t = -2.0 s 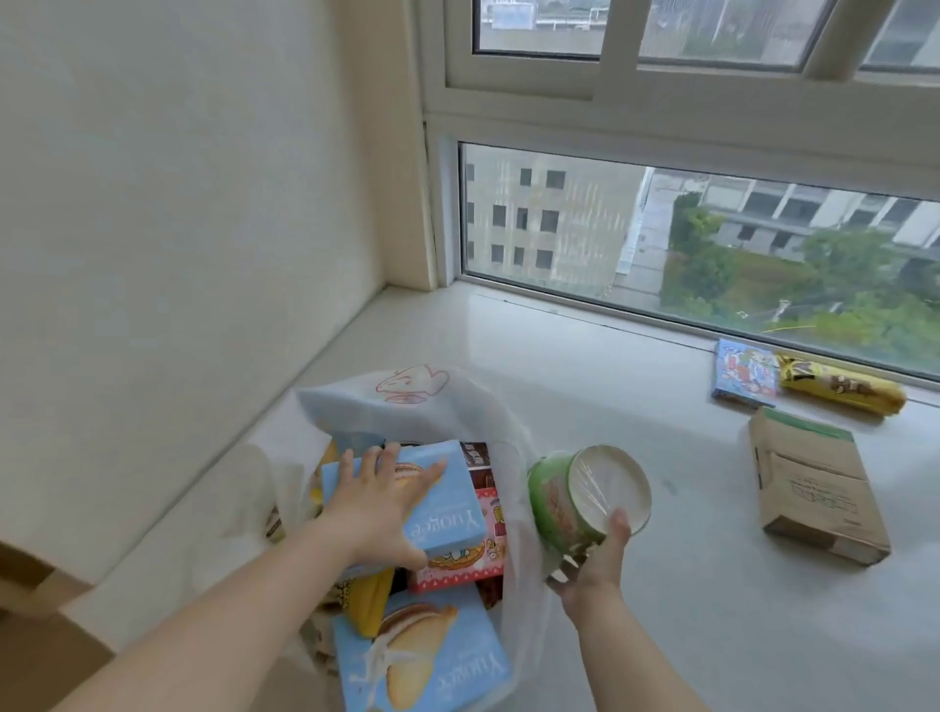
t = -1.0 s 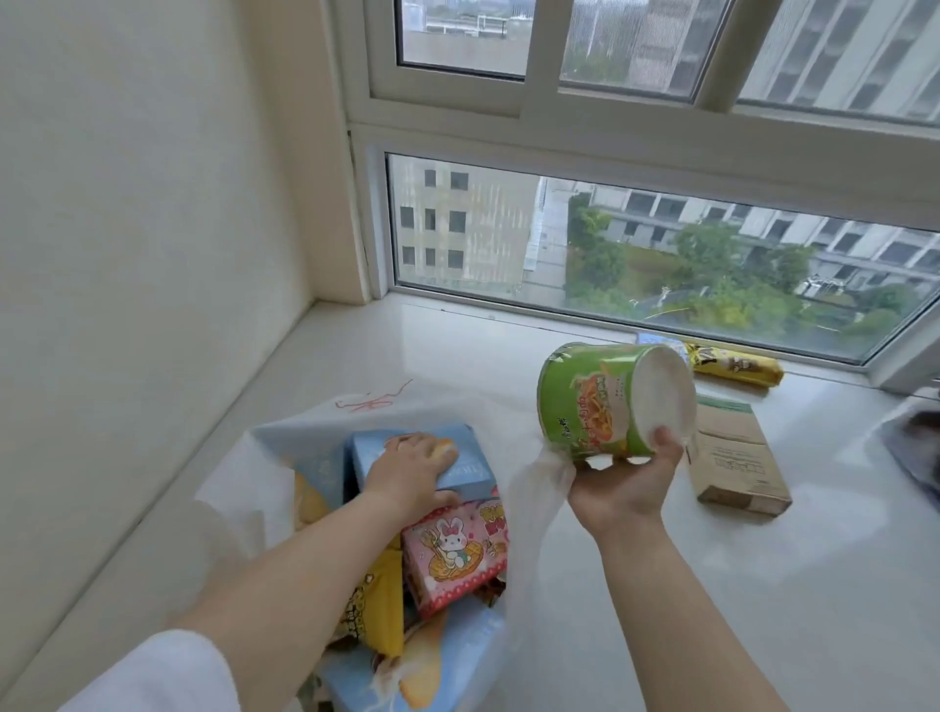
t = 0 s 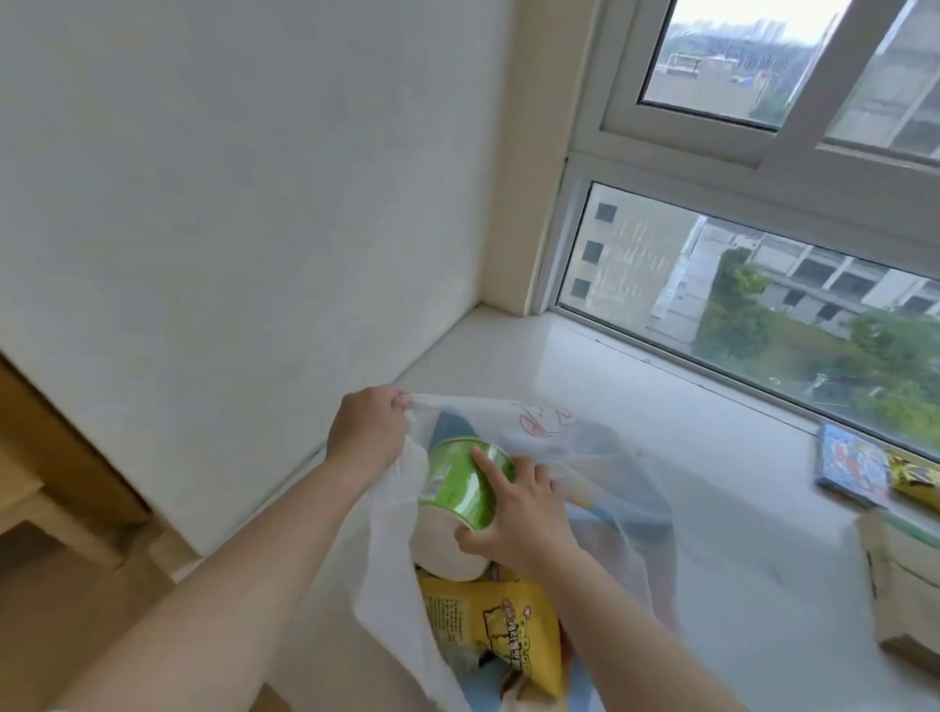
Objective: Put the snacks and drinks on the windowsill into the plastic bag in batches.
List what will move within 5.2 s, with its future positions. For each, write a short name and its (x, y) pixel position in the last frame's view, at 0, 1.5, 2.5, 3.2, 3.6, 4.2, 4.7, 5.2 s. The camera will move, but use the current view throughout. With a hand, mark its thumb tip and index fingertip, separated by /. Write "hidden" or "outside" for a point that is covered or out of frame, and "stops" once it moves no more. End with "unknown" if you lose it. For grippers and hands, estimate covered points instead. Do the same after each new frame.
white plastic bag: (492, 558) (497, 539) stops
brown cardboard box: (908, 587) outside (746, 491) (749, 492) (775, 483) (789, 474) (805, 548) (853, 660)
small blue cartoon candy box: (853, 464) (853, 464) (853, 464) (868, 450) (912, 474) (916, 484) (911, 548) outside
yellow YAO snack pack: (915, 479) (915, 479) (915, 479) (915, 479) outside outside (926, 614) outside
left hand: (395, 390)/(405, 399) (893, 553)/(879, 525) (818, 497)/(778, 465) (805, 478)/(779, 446) (827, 466)/(795, 438) (821, 454)/(792, 428) (831, 542)/(750, 492) (872, 630)/(804, 611)
right hand: (456, 530)/(475, 442) outside (832, 516)/(820, 508) (859, 457)/(876, 474) (927, 488)/outside (922, 501)/(931, 506) (916, 566)/(928, 580) outside

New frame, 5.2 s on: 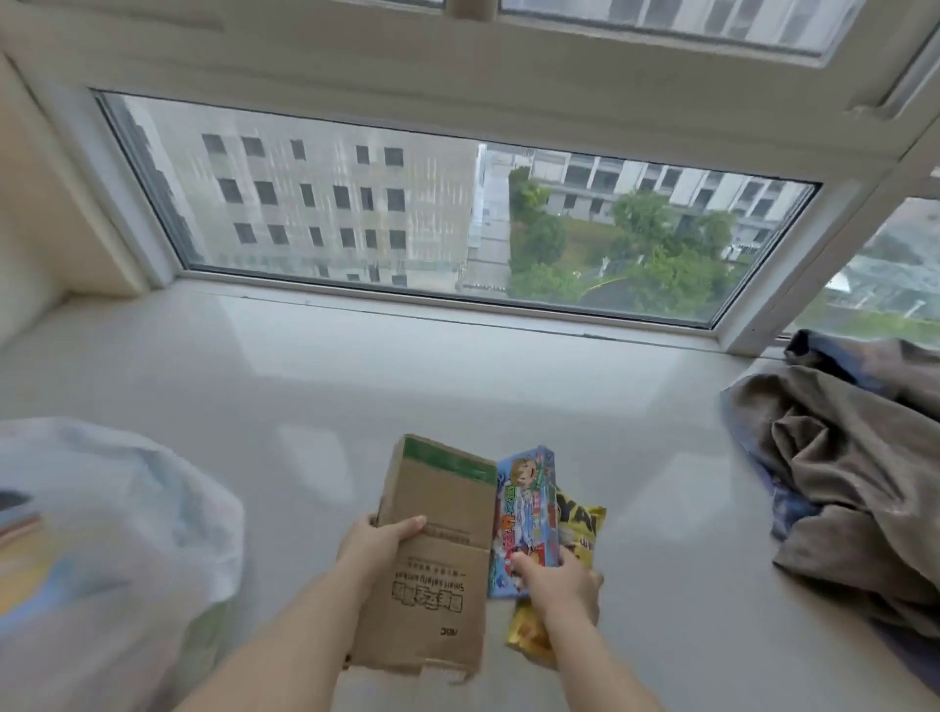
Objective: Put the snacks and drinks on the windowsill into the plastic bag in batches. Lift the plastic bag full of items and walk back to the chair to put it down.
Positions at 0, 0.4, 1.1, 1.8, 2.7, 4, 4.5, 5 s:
white plastic bag: (103, 565) (103, 565) (103, 565) (46, 623) (134, 633) (64, 637) (120, 564) (227, 543)
light blue Yuoge cake box: outside outside outside outside outside outside (109, 497) (234, 473)
brown cardboard box: (429, 555) outside outside outside outside outside outside outside
small blue cartoon candy box: (526, 520) (367, 445) (138, 513) outside outside outside outside (67, 645)
yellow YAO snack pack: (558, 580) (350, 563) (106, 596) (22, 477) outside outside outside (95, 535)
left hand: (430, 520)/(395, 525) (74, 460)/(21, 461) outside outside outside outside outside outside
right hand: (513, 552)/(537, 552) (348, 482)/(376, 480) (153, 534)/(170, 511) (36, 406)/(59, 373) outside outside outside (288, 257)/(203, 242)

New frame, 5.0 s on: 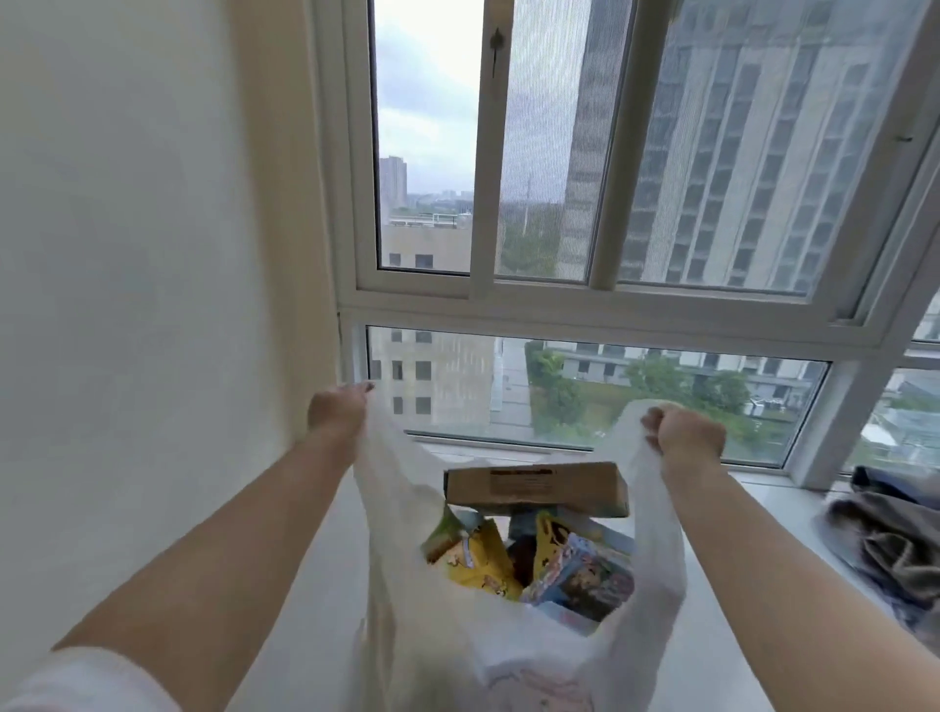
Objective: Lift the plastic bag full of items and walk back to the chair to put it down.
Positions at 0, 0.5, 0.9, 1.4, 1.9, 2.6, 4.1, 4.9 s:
white plastic bag: (521, 602) (514, 596) (505, 616) (492, 617) (515, 664) outside outside hidden
green noodle cup: (444, 533) (441, 539) (436, 553) (436, 553) (436, 553) hidden (392, 674) hidden
brown cardboard box: (536, 489) (512, 509) (499, 517) (475, 529) (509, 550) (549, 566) (492, 619) hidden
small blue cartoon candy box: (583, 578) (545, 612) (556, 652) (556, 652) (556, 652) outside (517, 703) hidden
yellow YAO snack pack: (552, 543) (544, 570) (545, 605) (545, 605) (545, 605) (577, 637) (446, 658) hidden
left hand: (367, 394)/(377, 395) (399, 411)/(413, 417) (404, 430)/(415, 430) (387, 431)/(402, 445) (409, 439)/(419, 452) (476, 482)/(493, 497) (310, 499)/(344, 507) unknown
right hand: (661, 413)/(649, 409) (629, 431)/(625, 423) (533, 501)/(552, 462) (502, 543)/(513, 546) (574, 467)/(585, 496) (672, 602)/(676, 630) (545, 454)/(560, 472) unknown

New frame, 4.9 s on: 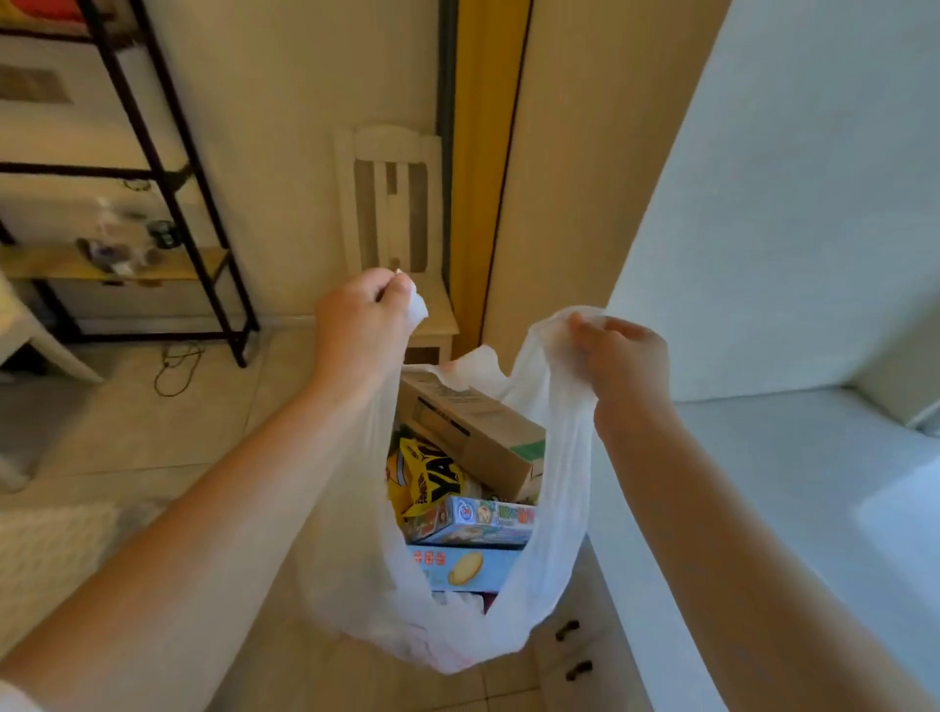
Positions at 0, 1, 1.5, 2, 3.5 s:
white plastic bag: (452, 529) (350, 339) (337, 268) (356, 219) (388, 205)
brown cardboard box: (473, 433) (347, 327) (348, 270) (360, 224) (403, 213)
small blue cartoon candy box: (470, 521) (371, 389) (360, 325) (368, 274) (406, 261)
yellow YAO snack pack: (436, 473) (342, 377) (342, 315) (351, 265) (404, 256)
left hand: (395, 269)/(401, 315) (284, 285)/(283, 293) (294, 224)/(298, 227) (318, 175)/(321, 181) (377, 180)/(379, 189)
right hand: (573, 315)/(565, 319) (380, 265)/(382, 271) (375, 216)/(373, 223) (384, 184)/(385, 182) (420, 183)/(421, 190)

